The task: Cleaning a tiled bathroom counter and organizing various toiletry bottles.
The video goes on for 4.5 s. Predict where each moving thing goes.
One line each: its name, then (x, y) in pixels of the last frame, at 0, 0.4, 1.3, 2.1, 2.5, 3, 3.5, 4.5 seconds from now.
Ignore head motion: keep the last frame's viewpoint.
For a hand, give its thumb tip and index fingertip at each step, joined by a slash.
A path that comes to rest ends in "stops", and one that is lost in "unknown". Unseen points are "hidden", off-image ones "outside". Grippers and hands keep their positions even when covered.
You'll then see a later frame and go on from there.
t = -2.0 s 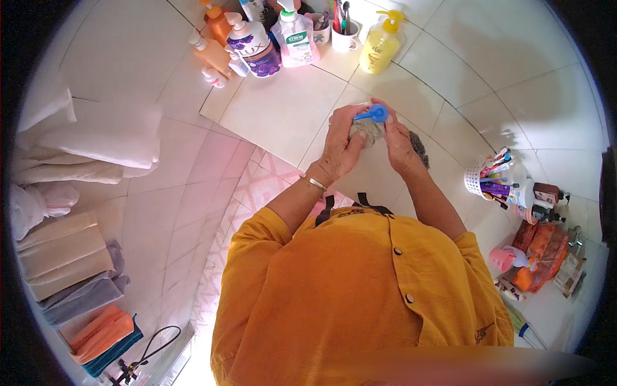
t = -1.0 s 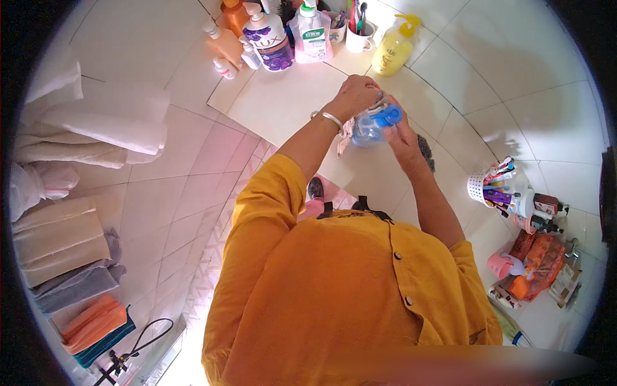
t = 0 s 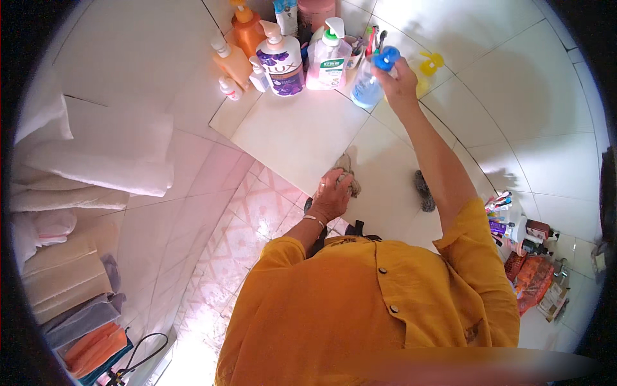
beige cleaning rag: (348, 177) (347, 175) (382, 71) (362, 156) (368, 155) (366, 132) (368, 140) (368, 140)
white and purple Lux pump bottle: (281, 64) (281, 64) (281, 64) (281, 64) (281, 64) (281, 64) (281, 64) (276, 88)
left hand: (349, 192)/(353, 175) (348, 190)/(353, 175) (347, 123)/(345, 111) (356, 154)/(347, 133) (360, 154)/(364, 130) (361, 128)/(358, 107) (323, 118)/(308, 101) (283, 90)/(274, 82)
right hand: (374, 67)/(382, 55) (366, 67)/(378, 51) (380, 83)/(391, 60) (370, 149)/(373, 156) (385, 170)/(386, 156) (381, 191)/(383, 171) (381, 190)/(384, 170) (375, 187)/(378, 169)

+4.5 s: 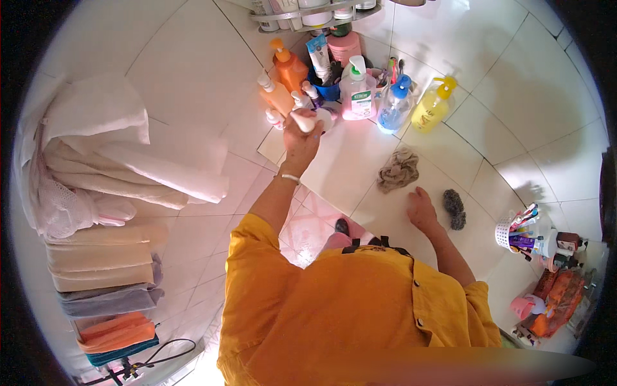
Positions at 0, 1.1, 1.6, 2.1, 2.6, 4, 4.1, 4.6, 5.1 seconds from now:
white and purple Lux pump bottle: (316, 120) (291, 139) (282, 128) (302, 90) stops
pink hand soap bottle with green collar: (358, 94) (358, 94) (358, 94) (358, 94) (358, 94) (325, 100) stops
small white pump bottles: (303, 99) (295, 115) (330, 137) (334, 142) (340, 135) (345, 137) stops
left hand: (322, 121)/(314, 115) (301, 149)/(292, 132) (289, 123)/(281, 112) (309, 81)/(295, 73) (323, 142)/(309, 120) (356, 154)/(341, 128) (356, 154)/(341, 128) (351, 155)/(337, 128) (346, 158)/(341, 126)
right hand: (409, 209)/(412, 192) (305, 109)/(308, 99) (342, 134)/(345, 126) (345, 137)/(351, 125) (343, 145)/(344, 121) (317, 80)/(322, 76) (320, 81)/(328, 73) (368, 98)/(368, 77) (436, 113)/(442, 107)

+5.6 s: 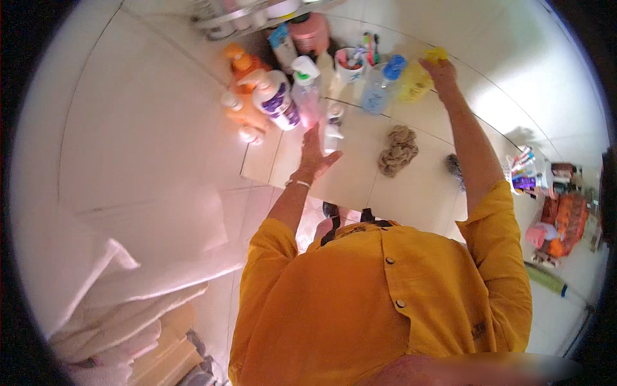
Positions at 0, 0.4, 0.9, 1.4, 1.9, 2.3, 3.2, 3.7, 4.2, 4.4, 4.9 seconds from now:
beige cleaning rag: (398, 151) (398, 151) (398, 151) (398, 151) (398, 151) (381, 176) (392, 168) (359, 176) (299, 149) (301, 163) (416, 171)
yellow pump bottle: (417, 80) (408, 97) (391, 132) (338, 181) (250, 140) (259, 134) stops
left hand: (338, 153)/(316, 122) (331, 163)/(308, 137) (338, 166)/(318, 142) (343, 202)/(316, 174) (289, 145)/(258, 135) (288, 145)/(252, 138) (256, 135)/(244, 124) (320, 189)/(311, 176) (301, 185)/(290, 168) (299, 194)/(293, 179) (373, 143)/(363, 115)
right hand: (418, 58)/(427, 57) (422, 78)/(427, 73) (405, 126)/(407, 108) (354, 171)/(347, 154) (273, 139)/(261, 115) (382, 168)/(376, 150) (404, 171)/(399, 147) (370, 190)/(361, 171) (301, 171)/(293, 157) (311, 183)/(300, 162) (421, 181)/(422, 166)

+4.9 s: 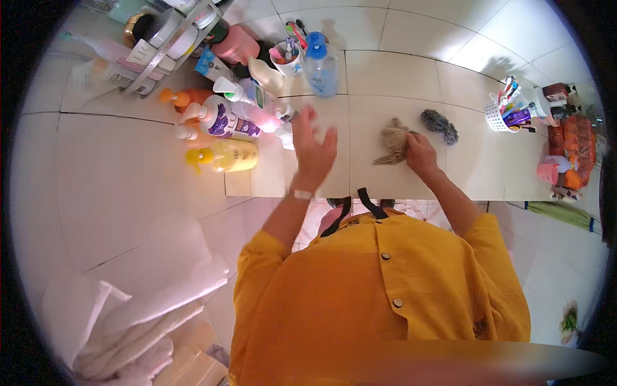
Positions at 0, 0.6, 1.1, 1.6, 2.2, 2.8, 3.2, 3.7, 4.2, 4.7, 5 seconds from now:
clear blue pump bottle: (321, 69) (327, 76) (311, 160) (256, 147) stops
beige cleaning rag: (394, 142) (399, 142) (399, 141) (398, 141) (398, 141) (358, 94) (300, 185) (445, 164) (502, 154) (503, 161) (503, 161)
left hand: (333, 128)/(312, 104) (323, 60)/(312, 55) (289, 143)/(273, 132) (248, 139)/(231, 141) (253, 158)/(228, 157) (307, 214)/(298, 205) (308, 216)/(302, 207) (343, 195)/(341, 186) (365, 180)/(364, 171) (360, 180)/(356, 171) (386, 183)/(379, 174)
right hand: (407, 150)/(402, 134) (409, 151)/(410, 136) (411, 149)/(412, 134) (412, 149)/(413, 134) (407, 150)/(412, 130) (358, 110)/(354, 85) (321, 202)/(303, 198) (445, 178)/(442, 164) (490, 166)/(504, 152) (544, 176)/(552, 182) (558, 164)/(566, 172)

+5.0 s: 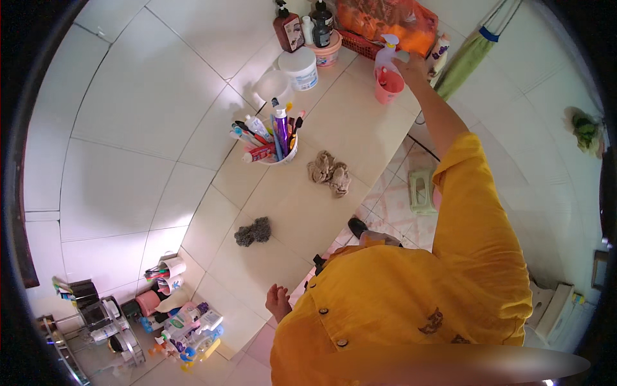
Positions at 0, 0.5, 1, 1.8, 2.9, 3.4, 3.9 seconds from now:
lavender spray bottle: (386, 57) (379, 59) (323, 102) (324, 109) stops
cream bottle with dark label: (437, 64) (437, 64) (437, 64) (437, 64) (437, 64) (430, 73) (396, 120)
left hand: (281, 288)/(276, 283) (289, 282)/(285, 277) (283, 261)/(279, 254) (288, 253)/(286, 246) (309, 221)/(302, 213) (315, 213)/(309, 205) (379, 170)/(365, 146)
right hand: (393, 59)/(410, 49) (378, 41)/(383, 46) (315, 91)/(318, 85) (418, 82)/(422, 77) (437, 64)/(449, 58) (428, 61)/(432, 64) (395, 115)/(390, 105)

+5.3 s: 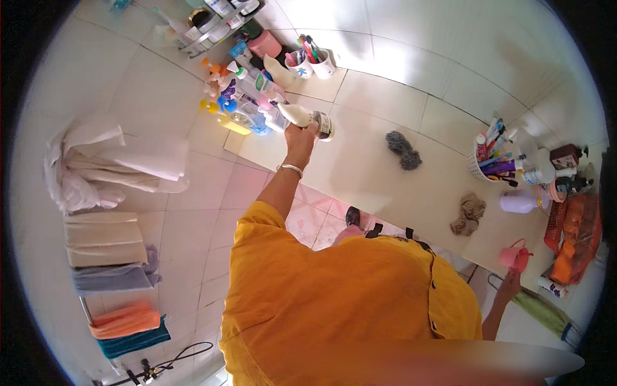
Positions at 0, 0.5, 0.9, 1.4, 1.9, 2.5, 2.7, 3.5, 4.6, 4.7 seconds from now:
cream bottle with dark label: (308, 121) (291, 75) (298, 77) (287, 75) (287, 75) (287, 75) (287, 75) (287, 75) hidden hidden
pink plastic cup: (515, 258) (464, 217) (455, 212) (449, 208) (426, 156) (366, 119) (331, 88) (298, 74) (387, 79) (387, 79)
left hand: (317, 121)/(316, 117) (301, 83)/(297, 81) (300, 88)/(295, 88) (315, 100)/(314, 99) (339, 99)/(341, 95) (369, 142)/(368, 144) (339, 115)/(342, 120) (309, 90)/(308, 92) (364, 172)/(361, 163) (367, 176)/(365, 167)
right hand: (511, 269)/(512, 267) (471, 242)/(472, 236) (464, 236)/(465, 234) (460, 237)/(461, 232) (436, 199)/(441, 193) (406, 168)/(408, 150) (412, 173)/(413, 152) (438, 220)/(442, 206) (539, 296)/(541, 292) (541, 295)/(544, 292)

